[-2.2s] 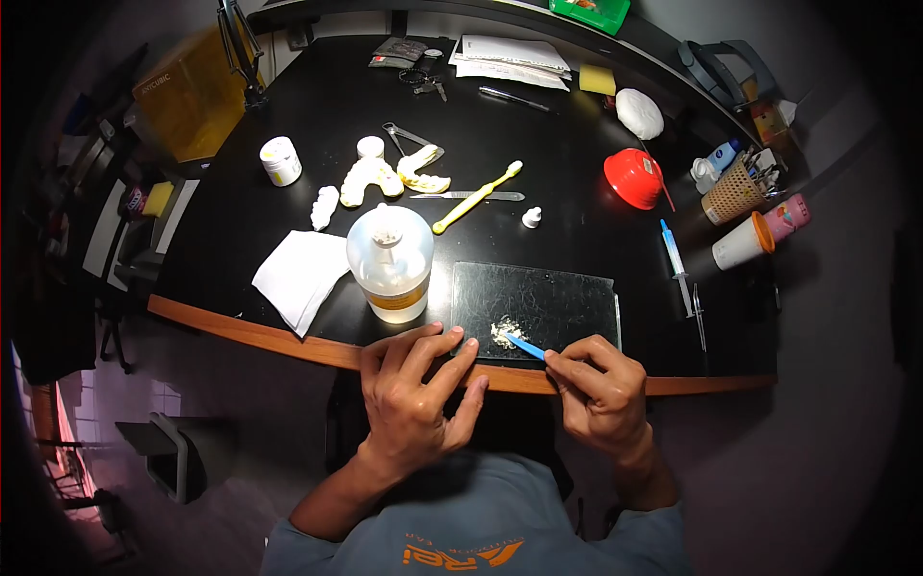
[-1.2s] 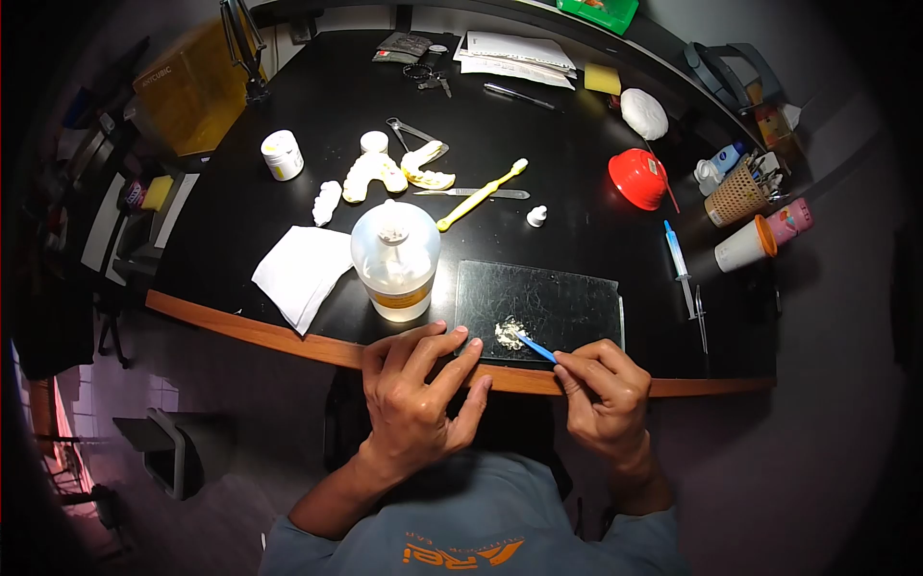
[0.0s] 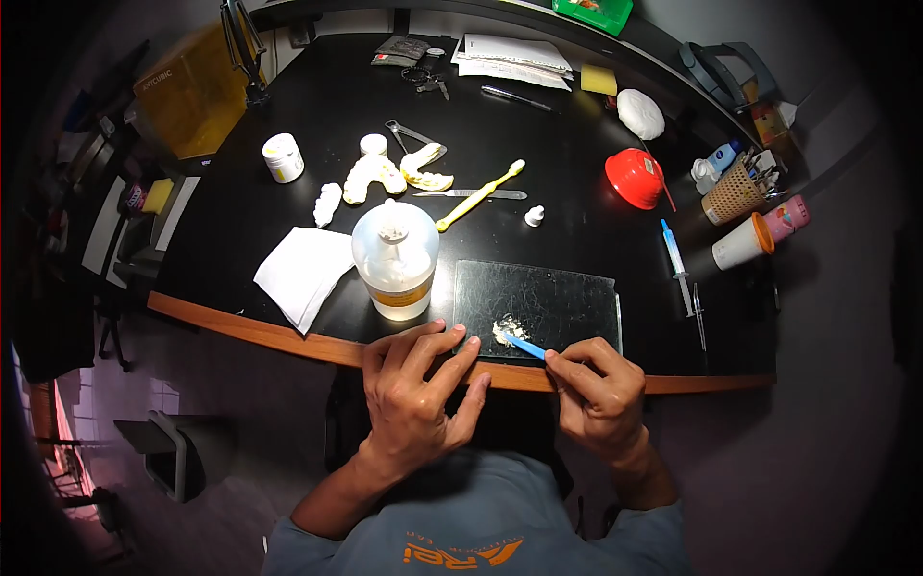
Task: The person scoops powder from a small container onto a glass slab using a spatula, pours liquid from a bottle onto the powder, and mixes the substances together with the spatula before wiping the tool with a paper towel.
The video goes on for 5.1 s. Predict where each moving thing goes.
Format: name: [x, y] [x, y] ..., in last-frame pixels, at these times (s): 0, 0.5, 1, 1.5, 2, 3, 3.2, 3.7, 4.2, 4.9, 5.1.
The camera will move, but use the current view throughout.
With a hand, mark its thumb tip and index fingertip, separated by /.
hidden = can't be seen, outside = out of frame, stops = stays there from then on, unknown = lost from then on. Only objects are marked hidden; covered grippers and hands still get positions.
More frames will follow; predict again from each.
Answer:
blue mixing spatula: [531, 348] [532, 348] [537, 346] [525, 342] [517, 353] [535, 347] [548, 338] [546, 344] [542, 346] [542, 348] [553, 340]
right hand: [554, 368]/[549, 355] [556, 374]/[548, 357] [556, 366]/[553, 354] [549, 356]/[545, 345] [546, 387]/[537, 361] [560, 368]/[553, 354] [569, 358]/[565, 345] [568, 348]/[563, 343] [567, 349]/[560, 343] [569, 358]/[562, 346] [576, 352]/[571, 339]

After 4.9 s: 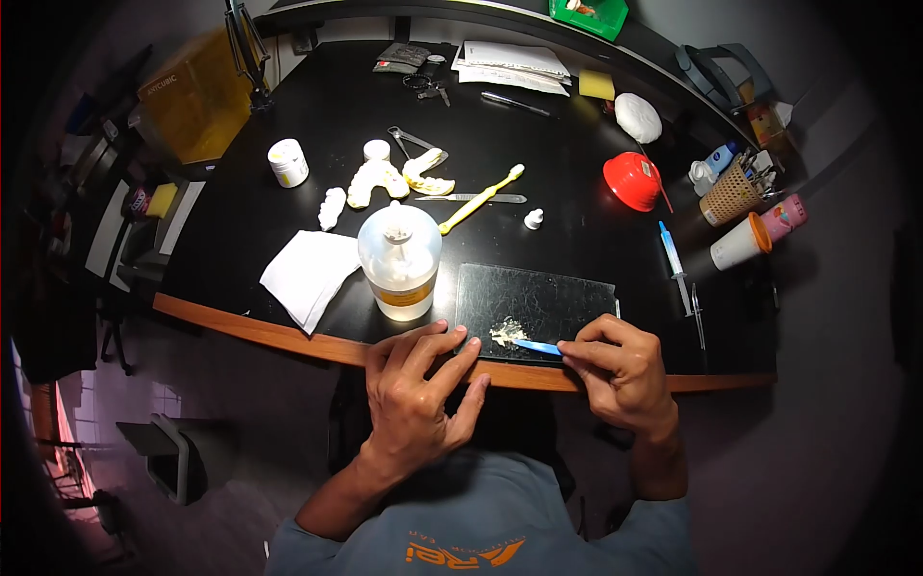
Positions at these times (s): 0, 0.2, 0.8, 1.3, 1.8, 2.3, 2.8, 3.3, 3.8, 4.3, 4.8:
blue mixing spatula: [542, 347] [553, 339] [552, 334] [575, 319] [581, 320] [583, 321] [583, 320] [581, 320] [583, 319] [585, 318] [567, 322]
translucent plastic bottle with yellow label: [399, 262] [399, 262] [395, 258] [429, 303] [453, 306] [460, 305] [460, 307] [437, 305] [457, 308] [421, 285] [399, 251]
left hand: [478, 379]/[475, 346] [475, 381]/[472, 350] [437, 297]/[377, 230] [394, 333]/[441, 260] [411, 318]/[477, 271] [420, 311]/[485, 274] [416, 312]/[489, 278] [398, 316]/[463, 271] [425, 305]/[475, 278] [429, 325]/[429, 243] [447, 294]/[384, 221]
right hand: [569, 356]/[561, 345] [575, 351]/[570, 338] [570, 346]/[574, 336] [588, 336]/[593, 325] stops

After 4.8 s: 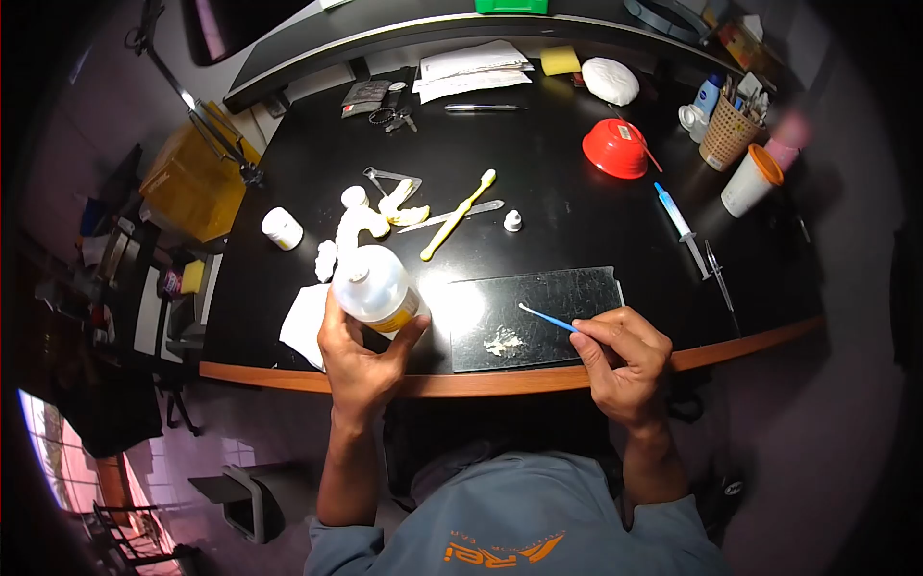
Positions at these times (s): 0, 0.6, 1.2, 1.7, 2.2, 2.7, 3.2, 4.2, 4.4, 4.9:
blue mixing spatula: [555, 320] [526, 357] [520, 361] [522, 354] [527, 352] [517, 356] [532, 352] [518, 357] stops
left hand: [429, 319]/[359, 266] [473, 383]/[464, 365] [468, 371]/[462, 368] unknown
right hand: [573, 335]/[575, 325] [547, 376]/[540, 361] [549, 383]/[535, 365] [551, 375]/[534, 357] [546, 371]/[535, 350] [542, 382]/[527, 356] [557, 376]/[543, 354] [553, 395]/[524, 359] [558, 395]/[529, 360] [555, 396]/[529, 364]

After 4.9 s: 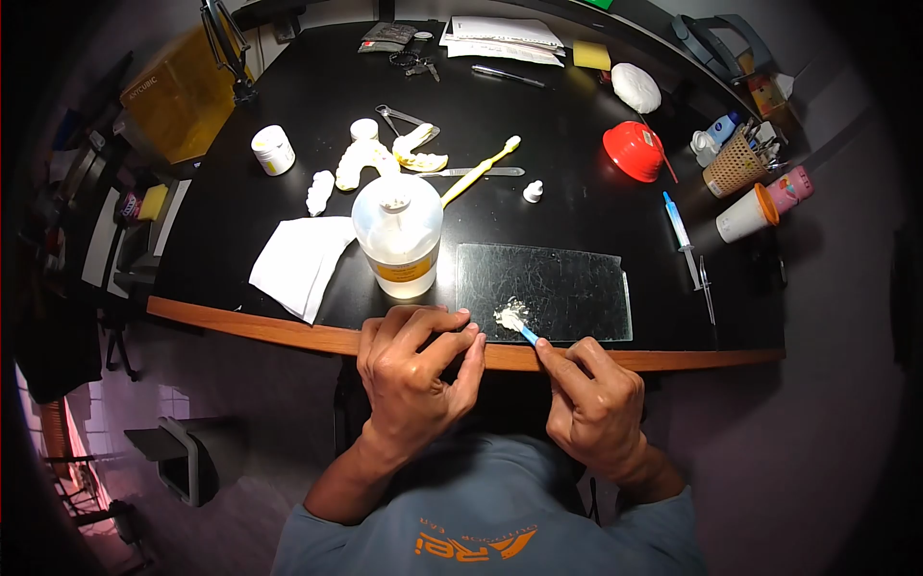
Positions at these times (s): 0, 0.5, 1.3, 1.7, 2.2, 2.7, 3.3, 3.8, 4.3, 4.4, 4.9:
right hand: [559, 377]/[540, 341] [558, 368]/[541, 340] [553, 373]/[533, 339] [554, 367]/[538, 339] [554, 354]/[542, 331] [555, 357]/[542, 338] [559, 348]/[549, 328] [556, 352]/[541, 333] [558, 353]/[538, 330] [562, 356]/[541, 335] [556, 351]/[542, 329]

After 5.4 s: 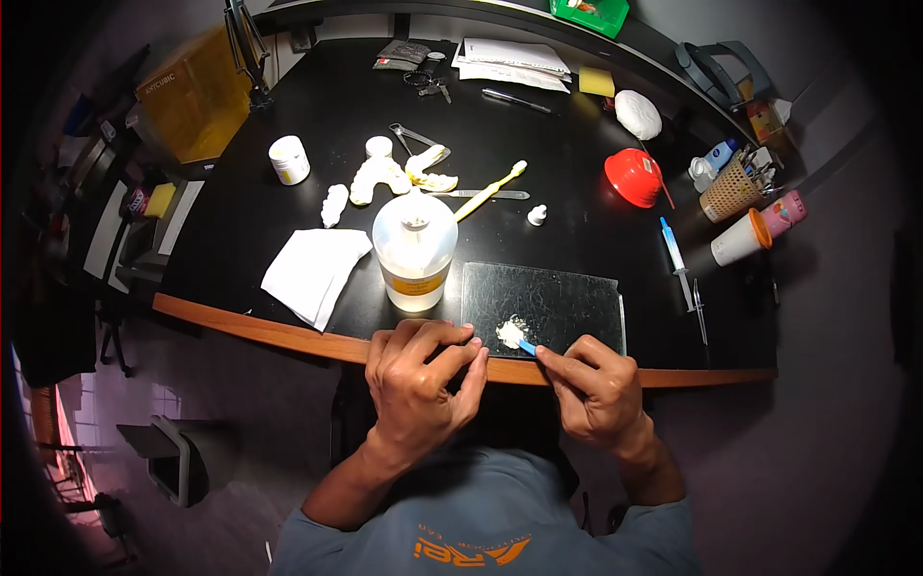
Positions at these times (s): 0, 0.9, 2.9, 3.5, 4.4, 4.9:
right hand: [554, 368]/[541, 348] [539, 391]/[528, 352] [553, 368]/[541, 349] stops

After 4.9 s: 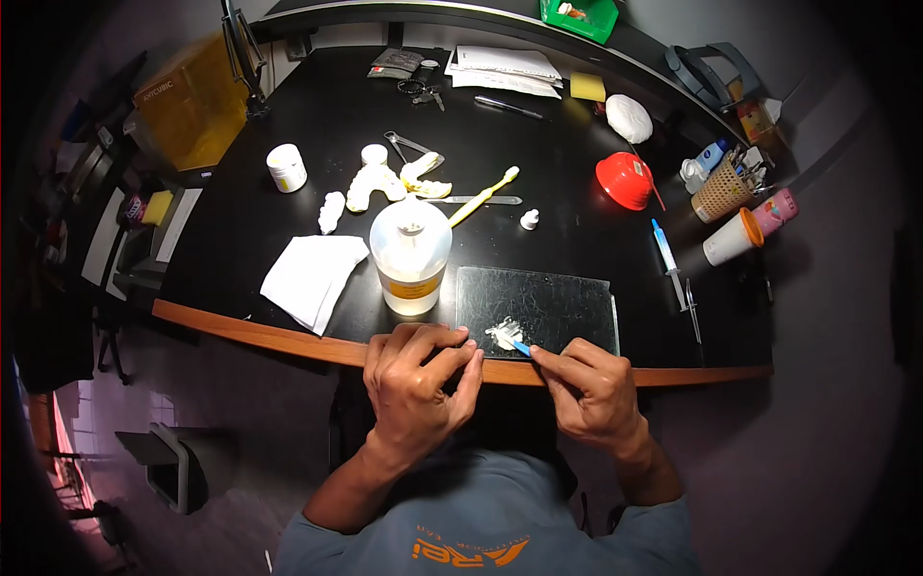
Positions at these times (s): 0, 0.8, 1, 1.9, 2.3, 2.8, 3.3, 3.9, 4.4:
blue mixing spatula: [524, 348] [524, 347] [527, 345] [525, 349] [522, 348] [533, 343] [548, 329] [579, 321] [584, 322]
translucent plastic bottle with yellow label: [410, 258] [410, 258] [410, 258] [410, 258] [410, 258] [410, 258] [410, 258] [433, 296] [451, 305]
right hand: [547, 369]/[534, 350] [548, 368]/[536, 349] [550, 365]/[538, 348] [548, 366]/[536, 348] [545, 368]/[533, 348] [553, 364]/[543, 346] [568, 351]/[559, 329] [591, 346]/[592, 322] [593, 346]/[595, 320]

